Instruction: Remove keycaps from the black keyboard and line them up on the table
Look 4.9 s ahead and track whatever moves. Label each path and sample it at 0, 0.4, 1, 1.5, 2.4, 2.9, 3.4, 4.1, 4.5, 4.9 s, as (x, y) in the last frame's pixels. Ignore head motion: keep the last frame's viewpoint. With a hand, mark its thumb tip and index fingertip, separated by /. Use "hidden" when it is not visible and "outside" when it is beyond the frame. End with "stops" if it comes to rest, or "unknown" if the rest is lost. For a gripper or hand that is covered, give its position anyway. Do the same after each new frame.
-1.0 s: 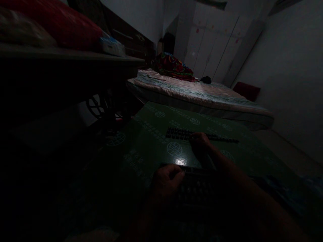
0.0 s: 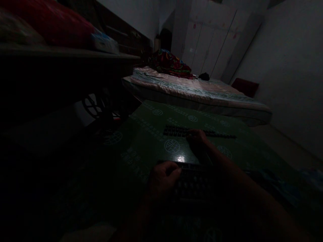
black keycap: hidden hidden hidden hidden hidden hidden hidden (189, 163) (187, 163) (196, 139)
left hand: (180, 170)/(181, 173) (185, 175)/(186, 174) (194, 179)/(195, 177) (194, 180)/(195, 181) (197, 187)/(195, 184) (199, 190)/(197, 187) (197, 181)/(199, 177) (191, 169)/(190, 165) (189, 170)/(189, 160) (181, 156)/(179, 153)

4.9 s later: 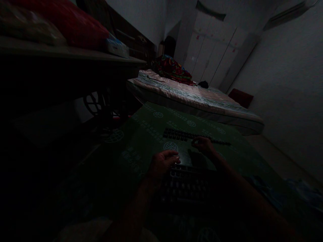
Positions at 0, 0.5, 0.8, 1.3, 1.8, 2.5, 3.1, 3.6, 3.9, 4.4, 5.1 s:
thin metal keycap puller: hidden hidden hidden hidden hidden hidden (205, 164) (208, 159) (210, 160) (215, 159) hidden
left hand: (180, 157)/(179, 155) (181, 159)/(179, 157) (181, 159)/(180, 158) (181, 160)/(180, 158) (188, 164)/(186, 161) (197, 183)/(198, 178) (195, 182)/(194, 178) (194, 183)/(195, 180) (194, 182)/(197, 180) (195, 179)/(198, 177) (196, 171)/(195, 166)
right hand: (193, 145)/(192, 144) (191, 142)/(189, 140) (190, 142)/(189, 139) (190, 142)/(189, 138) (208, 140)/(203, 146) (208, 175)/(204, 172) (204, 178)/(199, 176) (201, 172)/(199, 174) (202, 169)/(200, 173) (207, 166)/(206, 169) (204, 171)/(197, 166)

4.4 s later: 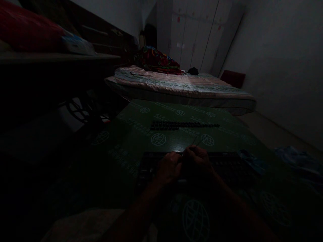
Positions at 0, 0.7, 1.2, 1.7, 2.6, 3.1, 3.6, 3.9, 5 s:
black keycap: hidden (178, 152) (172, 151) (182, 129) stops
blue cloth: (253, 162) (253, 162) (253, 162) (253, 162) (253, 162) (253, 162) (253, 162) (251, 169) (242, 203)
left hand: (180, 164)/(183, 162) (177, 156)/(177, 153) (173, 157)/(172, 148) (167, 150)/(166, 146) (168, 152)/(167, 151) (168, 153)/(167, 151) (168, 151)/(167, 150) (167, 149)/(164, 146) (173, 151)/(170, 147)
right hand: (187, 151)/(187, 154) (184, 155)/(178, 153) (177, 158)/(173, 153) (183, 134)/(182, 132) (182, 131)/(180, 130) (182, 131)/(179, 129) (184, 130)/(182, 127) (219, 141)/(216, 137) (268, 219)/(250, 203)

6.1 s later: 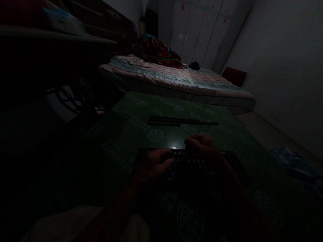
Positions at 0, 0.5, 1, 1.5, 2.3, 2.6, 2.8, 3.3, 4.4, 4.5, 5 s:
thin metal keycap puller: hidden hidden (189, 146) (191, 143) (195, 142) (194, 143) (195, 143) (197, 143) hidden hidden hidden
left hand: (173, 160)/(174, 155) (180, 165)/(181, 162) (182, 163)/(183, 162) (183, 162)/(180, 160) (183, 164)/(184, 164) (181, 164)/(182, 164) (180, 164)/(181, 163) (180, 164)/(182, 162) (184, 158)/(187, 159) (184, 157)/(186, 158) (179, 151)/(178, 153)
right hand: (188, 142)/(186, 146) (188, 155)/(187, 156) (188, 156)/(185, 157) (183, 155)/(182, 157) (186, 153)/(186, 157) (186, 154)/(187, 158) (186, 154)/(187, 159) (187, 154)/(187, 157) (188, 151)/(188, 153) (189, 149)/(188, 153) (186, 151)/(181, 150)

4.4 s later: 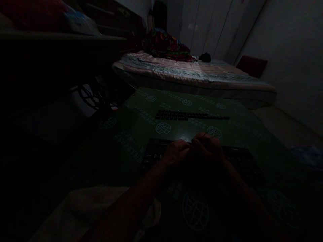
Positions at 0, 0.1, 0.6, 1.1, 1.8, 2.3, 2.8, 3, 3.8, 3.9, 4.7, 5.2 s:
black keycap: hidden hidden (186, 141) (184, 136) (190, 120) stops
left hand: (190, 150)/(192, 151) (189, 148)/(191, 150) (184, 143)/(184, 145) (180, 138)/(180, 141) (171, 139)/(172, 141) (171, 140)/(172, 142) (175, 141)/(175, 143) (182, 145)/(181, 146) (190, 157)/(194, 154) (190, 157)/(194, 153) (190, 156)/(194, 152) (189, 155)/(193, 156)
right hand: (193, 142)/(193, 145) (194, 141)/(193, 145) (191, 143)/(186, 141) (185, 139)/(183, 137) (191, 121)/(189, 121) (190, 121)/(188, 119) (202, 110)/(199, 117) (216, 120)/(211, 125) (198, 146)/(196, 147) (197, 146)/(195, 147) (194, 145)/(194, 148) (196, 142)/(196, 148)

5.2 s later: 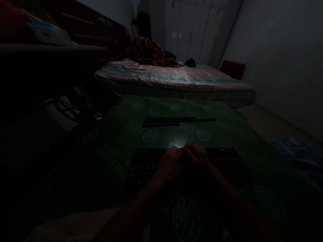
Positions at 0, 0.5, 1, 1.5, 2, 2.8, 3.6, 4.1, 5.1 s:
black keycap: hidden hidden hidden (177, 150) (173, 145) (182, 125) stops
left hand: (179, 163)/(184, 163) (180, 162)/(184, 162) (183, 159)/(187, 156) (178, 153)/(178, 149) (173, 149)/(170, 147) (171, 151)/(170, 149) (173, 153)/(172, 152) (174, 152)/(173, 152) (190, 162)/(190, 161)
right hand: (184, 149)/(185, 156) (185, 149)/(186, 155) (188, 145)/(188, 151) (185, 146)/(184, 148) (177, 151)/(172, 148) (184, 127)/(182, 126) (182, 127)/(181, 125) (190, 117)/(189, 123) (193, 151)/(191, 152)

